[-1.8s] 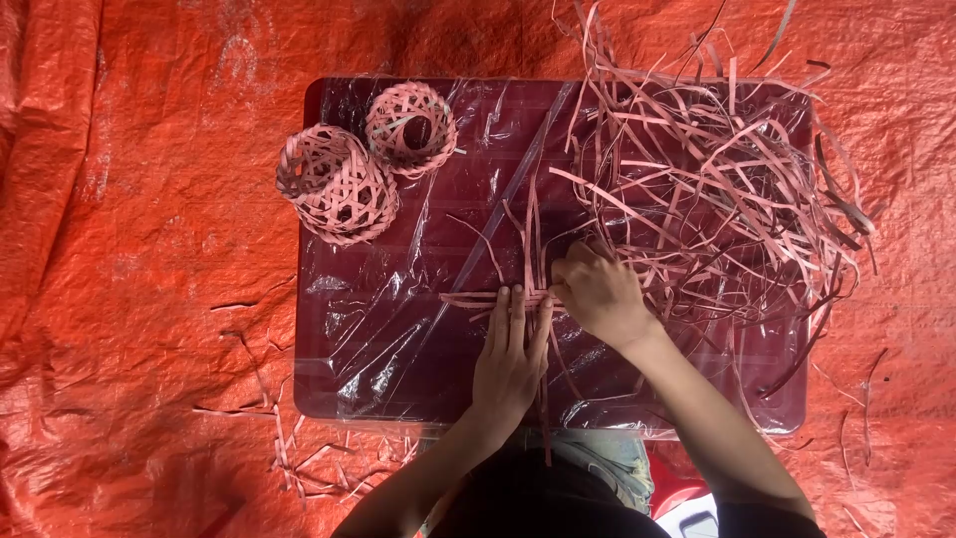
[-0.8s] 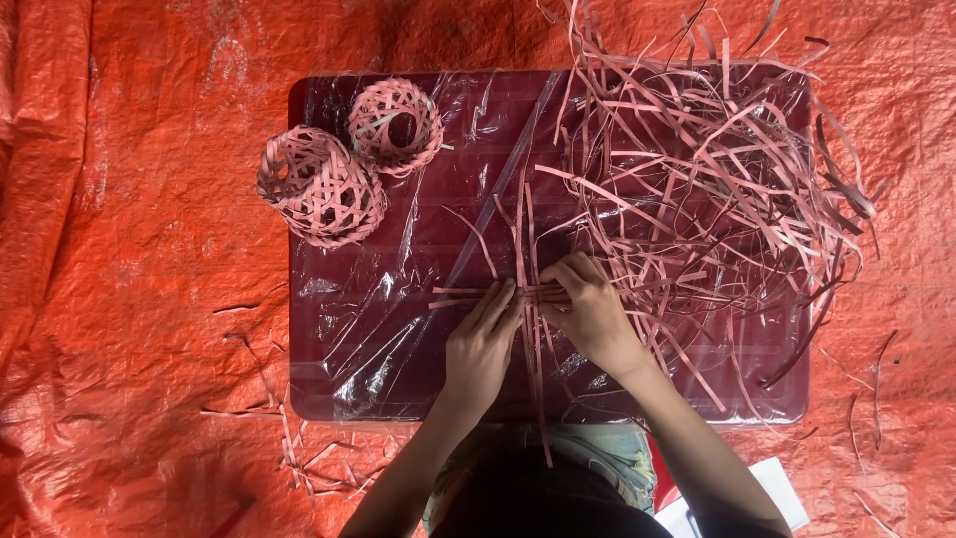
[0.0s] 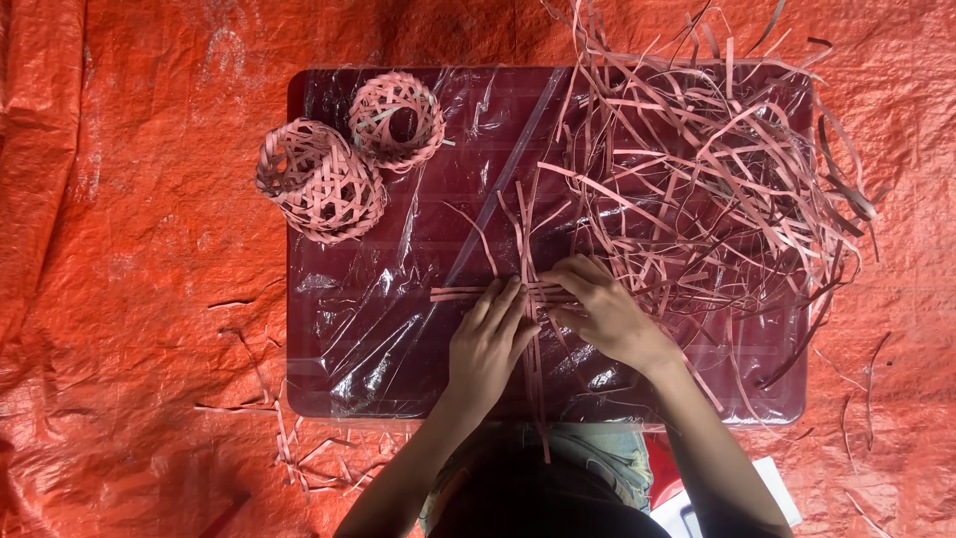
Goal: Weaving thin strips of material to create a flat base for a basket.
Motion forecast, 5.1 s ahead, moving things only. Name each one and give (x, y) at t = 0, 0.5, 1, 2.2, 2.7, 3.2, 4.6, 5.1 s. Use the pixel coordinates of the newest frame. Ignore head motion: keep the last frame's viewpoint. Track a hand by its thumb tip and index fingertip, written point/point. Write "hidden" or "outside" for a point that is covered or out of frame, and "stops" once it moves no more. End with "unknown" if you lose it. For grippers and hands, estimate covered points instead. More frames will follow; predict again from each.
left hand: (539, 327)/(525, 290) (540, 326)/(525, 291) (542, 326)/(525, 291) (524, 313)/(523, 295) (520, 304)/(525, 297) (518, 308)/(525, 299) (535, 327)/(536, 289) (531, 329)/(538, 289)

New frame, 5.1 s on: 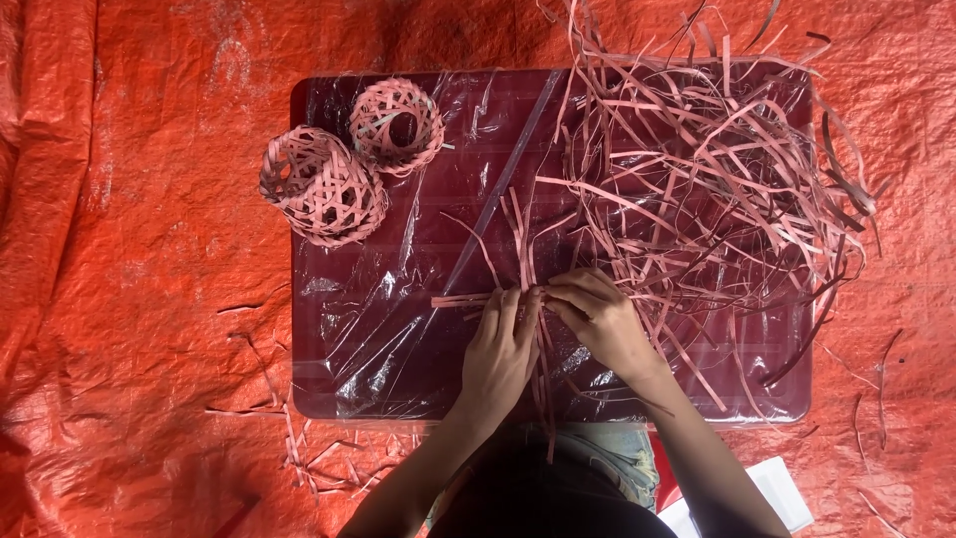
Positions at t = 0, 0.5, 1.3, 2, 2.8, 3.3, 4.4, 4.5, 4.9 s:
long thin pink strip: hidden hidden (695, 173) (908, 228) (805, 234) hidden (573, 313) (583, 307) (601, 289)
right hand: (551, 303)/(545, 296) (654, 288)/(651, 277) (658, 213)/(662, 210) (903, 236)/(928, 230) (784, 256)/(785, 254) unknown

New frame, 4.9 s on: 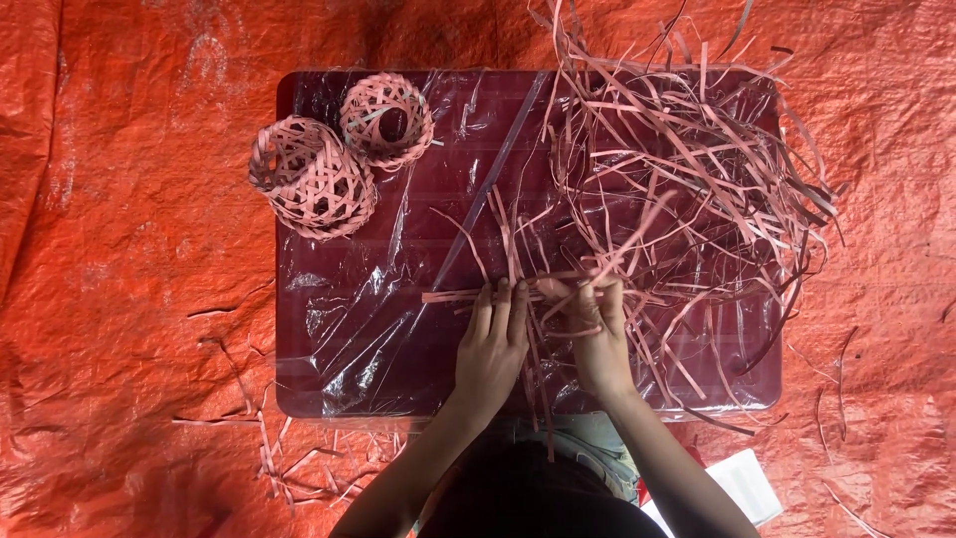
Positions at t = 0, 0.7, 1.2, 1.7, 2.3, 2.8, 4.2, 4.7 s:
long thin pink strip: (589, 281) (551, 280) (556, 273) (540, 277) (529, 283) (525, 284) (520, 293) (524, 294)
left hand: (516, 325)/(523, 285) (516, 326)/(522, 286) (522, 325)/(516, 283) (521, 325)/(515, 289) (516, 327)/(513, 294) (513, 327)/(513, 294) (522, 331)/(527, 299) (537, 332)/(529, 297)
right hand: (595, 294)/(587, 293) (549, 294)/(553, 281) (543, 307)/(563, 272) (535, 315)/(564, 281) (529, 315)/(553, 282) (531, 322)/(551, 294) (538, 409)/(527, 405) (538, 406)/(523, 389)

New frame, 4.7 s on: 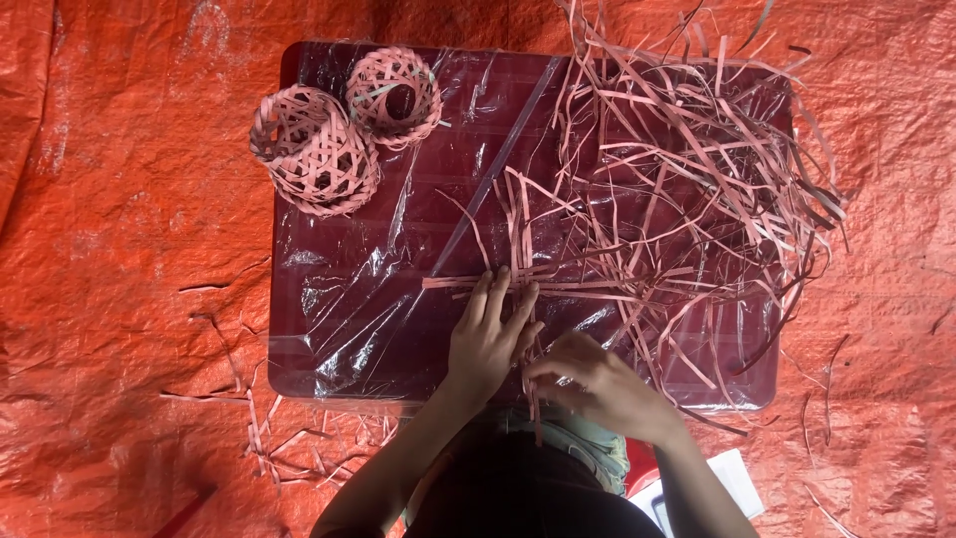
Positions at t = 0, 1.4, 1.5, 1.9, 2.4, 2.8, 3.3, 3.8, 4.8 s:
left hand: (540, 319)/(535, 283) (540, 317)/(507, 279) (537, 315)/(507, 280) (500, 301)/(504, 286) (501, 299)/(506, 285) (495, 299)/(503, 287) (498, 292)/(504, 285) (501, 299)/(510, 279) (494, 302)/(512, 276)
right hand: (539, 392)/(525, 375) (534, 291)/(528, 283) (535, 293)/(529, 283) (540, 292)/(533, 285) (543, 288)/(531, 281) (544, 288)/(532, 281) (547, 289)/(535, 281) (551, 294)/(545, 279) (550, 293)/(536, 286)

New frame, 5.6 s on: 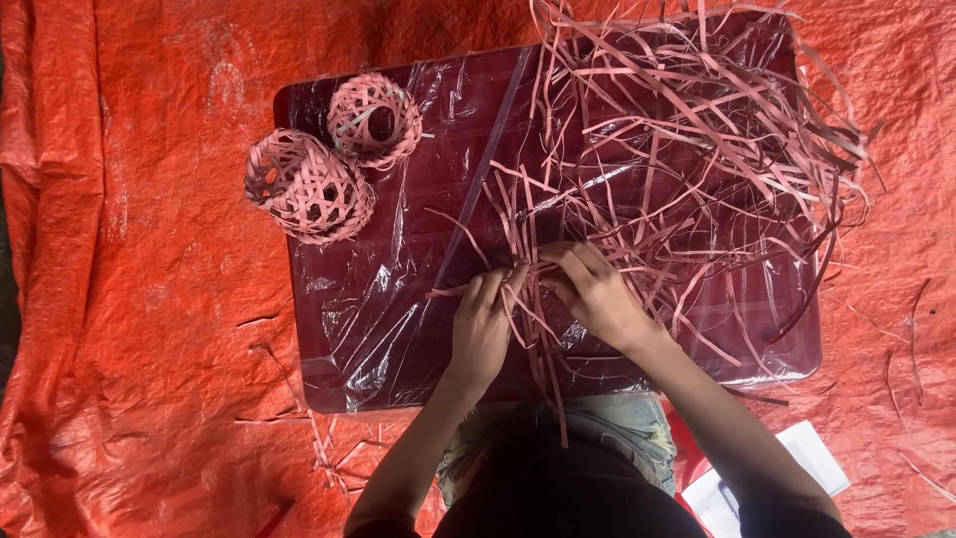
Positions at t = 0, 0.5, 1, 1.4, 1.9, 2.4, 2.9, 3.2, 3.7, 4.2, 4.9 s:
left hand: (509, 292)/(524, 266) (512, 289)/(525, 276) (513, 289)/(520, 281) (506, 287)/(509, 283) (508, 293)/(511, 289) (509, 291)/(511, 292) (510, 291)/(510, 293) (509, 292)/(511, 288) (505, 292)/(512, 284) stops
right hand: (544, 282)/(543, 260) (549, 273)/(554, 268) (577, 254)/(569, 242) (562, 252)/(557, 243) (545, 257)/(544, 253) (534, 249)/(537, 232) (558, 252)/(541, 251) (543, 246)/(540, 222) (511, 255)/(515, 242) (535, 254)/(529, 239) (520, 257)/(526, 248)

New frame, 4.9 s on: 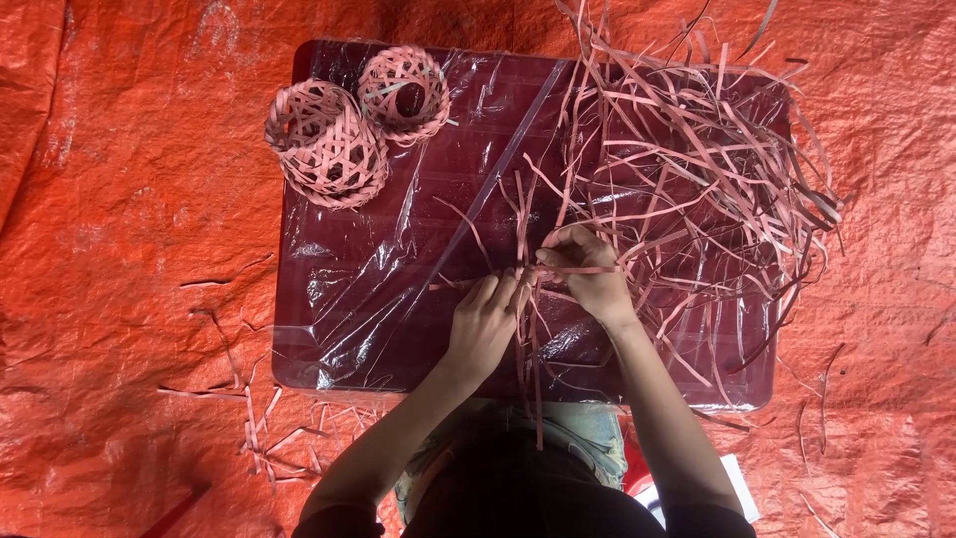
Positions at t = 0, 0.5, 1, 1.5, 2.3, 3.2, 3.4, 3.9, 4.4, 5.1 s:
right hand: (533, 256)/(539, 248) (530, 258)/(535, 251) (538, 253)/(544, 257) (560, 278)/(556, 281) (540, 257)/(540, 253) (560, 288)/(561, 283) (552, 305)/(560, 298) (571, 294)/(587, 298) (742, 266)/(743, 273) (553, 297)/(545, 283)

